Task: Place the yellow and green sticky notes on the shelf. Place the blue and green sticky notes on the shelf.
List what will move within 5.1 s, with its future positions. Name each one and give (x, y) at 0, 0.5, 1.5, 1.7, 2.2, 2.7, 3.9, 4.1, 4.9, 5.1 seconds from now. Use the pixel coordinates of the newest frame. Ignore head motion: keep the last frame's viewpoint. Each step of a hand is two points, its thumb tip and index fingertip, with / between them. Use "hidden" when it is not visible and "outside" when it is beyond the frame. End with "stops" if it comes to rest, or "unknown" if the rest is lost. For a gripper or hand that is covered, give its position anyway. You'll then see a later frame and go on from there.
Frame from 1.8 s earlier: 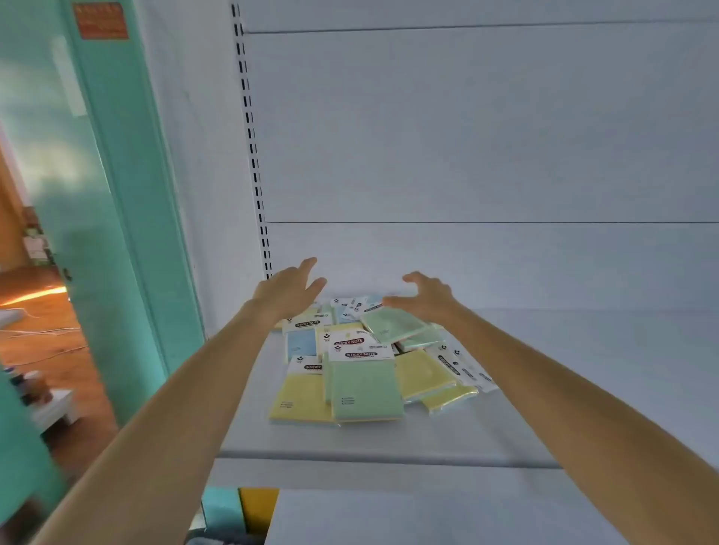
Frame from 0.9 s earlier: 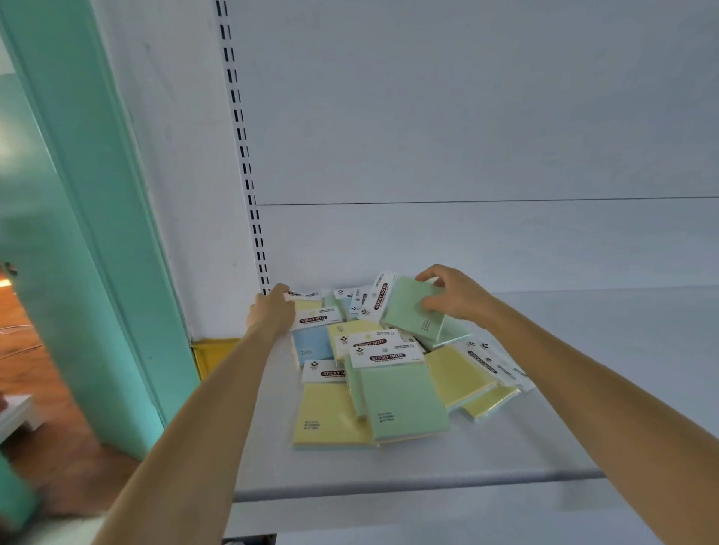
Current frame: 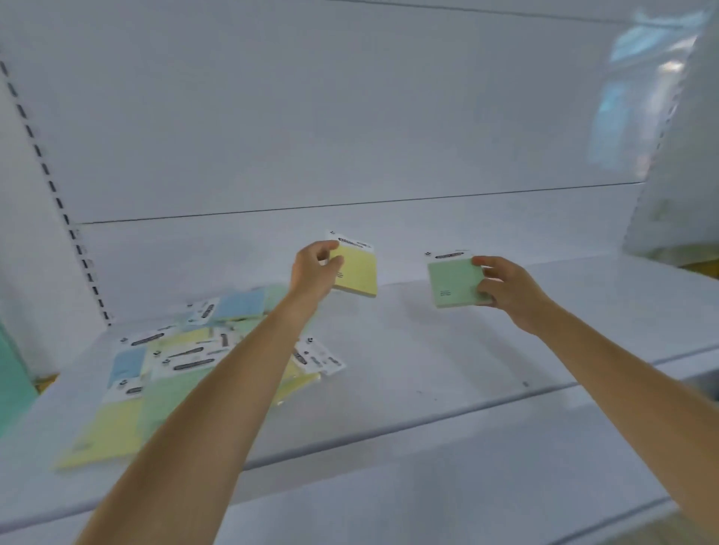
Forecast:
yellow sticky note pack: (353, 266) (562, 266) (585, 269) stops
green sticky note pack: (456, 280) (689, 294) (640, 262) (648, 259) stops
blue sticky note pack: (235, 306) (235, 306) (235, 306) (235, 306) (235, 306) (235, 306) (254, 303) (254, 306) (258, 276) (312, 269)
green sticky note pack: hidden hidden hidden hidden hidden hidden (280, 302) (285, 299) (331, 290) (391, 282)
left hand: (339, 259)/(338, 243) (553, 265)/(545, 246) (591, 271)/(576, 272) (603, 274)/(576, 270) (608, 267)/(578, 259) (465, 283)/(441, 271) (253, 302)/(232, 302) (252, 306)/(243, 290) (246, 282)/(244, 258) (305, 272)/(297, 255)
right hand: (482, 286)/(470, 263) outside/(700, 274) (648, 260)/(634, 256) (639, 269)/(628, 261) (636, 257)/(624, 244) (513, 299)/(487, 287) (287, 296)/(287, 281) (301, 297)/(292, 278) (354, 288)/(335, 267) (414, 287)/(398, 262)

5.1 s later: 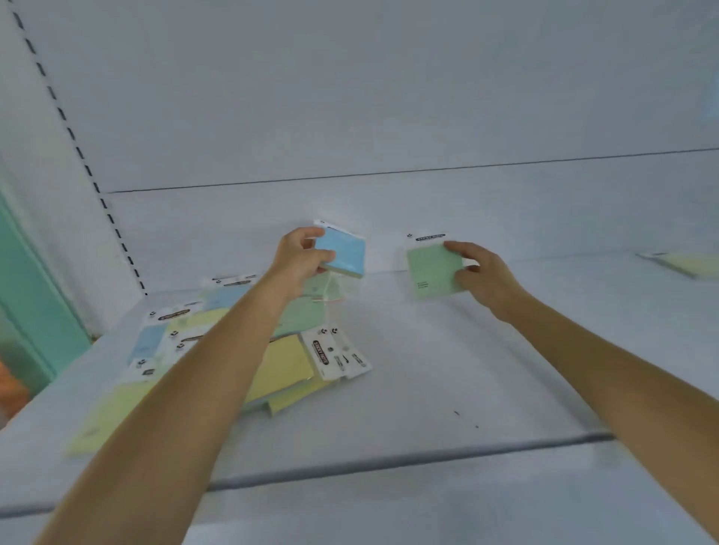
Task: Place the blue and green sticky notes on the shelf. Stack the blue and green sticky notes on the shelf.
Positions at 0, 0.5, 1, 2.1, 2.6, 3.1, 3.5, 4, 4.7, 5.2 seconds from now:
blue sticky note pack: (340, 249) (591, 254) (700, 227) (645, 246) (620, 260) (616, 260) (604, 268) (604, 268) hidden hidden
green sticky note pack: (435, 266) (669, 290) outside outside outside stops
green sticky note pack: (318, 285) (318, 285) (318, 285) (318, 285) (318, 285) (318, 285) (318, 285) (318, 285) (294, 283) (323, 281)
left hand: (333, 253)/(326, 231) (570, 260)/(549, 236) (675, 235)/(654, 215) (643, 255)/(609, 242) (640, 272)/(603, 264) (635, 269)/(600, 259) (586, 230)/(556, 215) (330, 286)/(310, 272) (224, 285)/(211, 268) (229, 290)/(221, 272)
right hand: (462, 276)/(444, 245) outside/(713, 266) outside outside outside outside (688, 279)/(655, 243) (430, 348)/(404, 324) (302, 285)/(305, 268) (320, 288)/(331, 254)

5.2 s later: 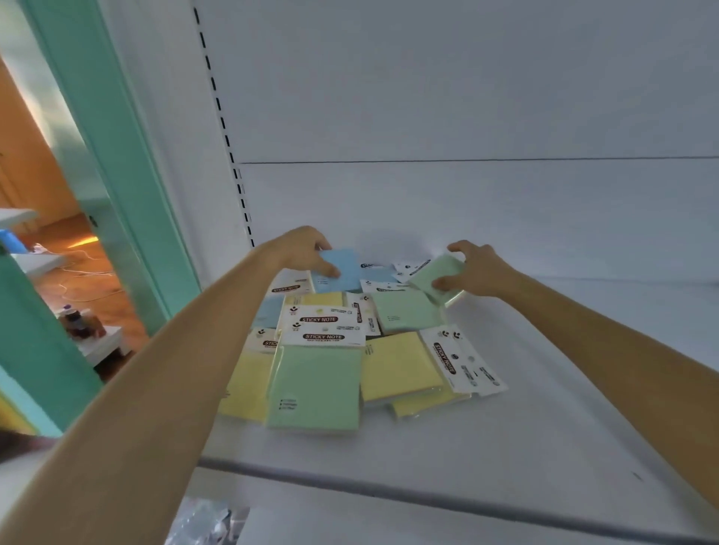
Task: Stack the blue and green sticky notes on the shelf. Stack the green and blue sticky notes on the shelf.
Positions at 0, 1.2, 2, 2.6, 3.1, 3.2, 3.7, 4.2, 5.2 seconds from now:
blue sticky note pack: (337, 270) (670, 251) outside outside stops
green sticky note pack: (436, 276) outside outside outside outside outside outside stops
left hand: (340, 272)/(331, 253) (679, 254)/(668, 223) outside outside outside outside outside outside (302, 275)/(300, 264)
right hand: (433, 284)/(447, 247) outside outside outside outside outside outside outside (395, 278)/(390, 270)

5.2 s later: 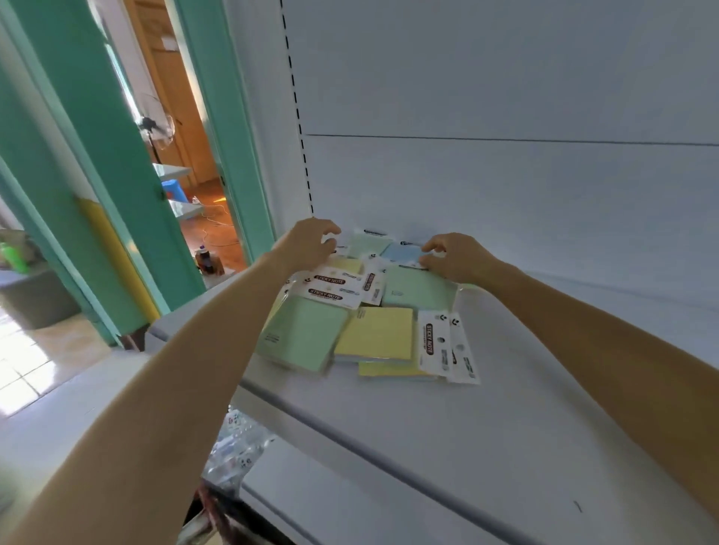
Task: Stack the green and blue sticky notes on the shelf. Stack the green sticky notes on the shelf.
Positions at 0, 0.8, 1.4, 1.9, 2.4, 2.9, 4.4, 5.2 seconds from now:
green sticky note pack: (366, 244) (367, 235) (389, 201) (689, 271) outside outside hidden hidden
blue sticky note pack: (403, 253) (402, 245) (462, 210) outside outside outside outside outside
left hand: (332, 241)/(336, 232) (368, 245)/(360, 209) (384, 200)/(388, 174) (679, 269)/(678, 222) outside outside unknown
right hand: (421, 259)/(422, 251) (403, 253)/(423, 226) (497, 216)/(483, 184) outside outside outside unknown

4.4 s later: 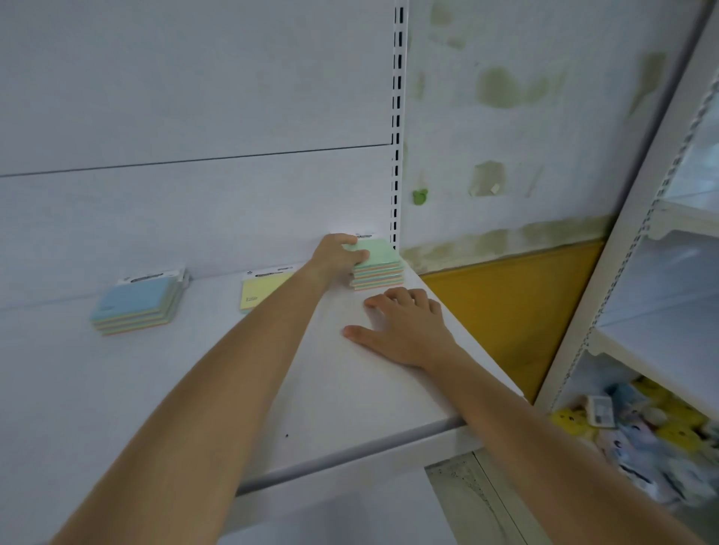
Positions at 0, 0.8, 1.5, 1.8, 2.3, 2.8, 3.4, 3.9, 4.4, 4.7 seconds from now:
green sticky note pack: (374, 251) (349, 260) stops
green sticky note pack: outside outside outside outside outside outside outside outside (159, 290) (261, 247)
green sticky note pack: outside outside outside outside outside outside outside outside (288, 327) (363, 282)
left hand: (369, 255)/(356, 245) (54, 283)/(64, 265) outside outside outside outside outside outside (166, 301)/(177, 256) (257, 261)/(267, 223)
right hand: (345, 325)/(365, 300) (66, 381)/(92, 332) outside outside outside outside outside (18, 391)/(7, 343) (324, 346)/(308, 303) (400, 295)/(391, 261)

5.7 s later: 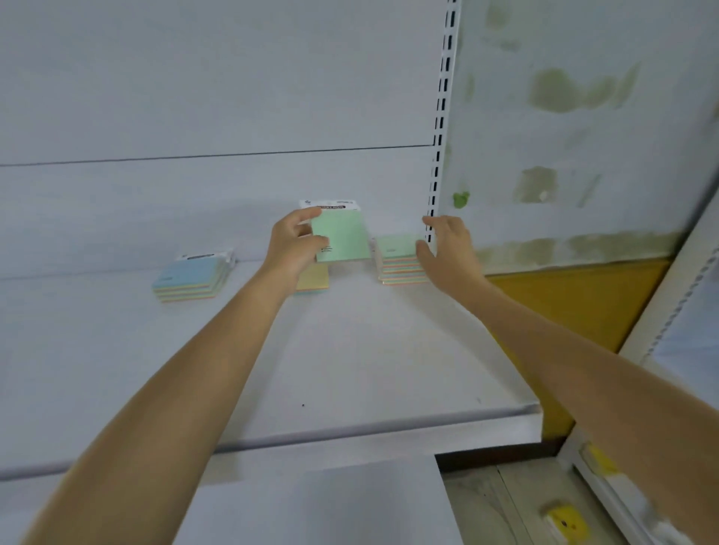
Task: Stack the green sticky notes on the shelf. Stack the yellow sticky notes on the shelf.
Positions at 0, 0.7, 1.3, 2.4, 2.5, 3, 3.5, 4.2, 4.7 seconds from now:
green sticky note pack: (338, 231) (404, 237) stops
left hand: (323, 242)/(322, 214) (407, 243)/(392, 233) (301, 228)/(292, 203) outside outside outside outside outside outside
right hand: (421, 239)/(426, 218) (373, 324)/(373, 296) (305, 318)/(300, 289) outside outside outside outside outside outside

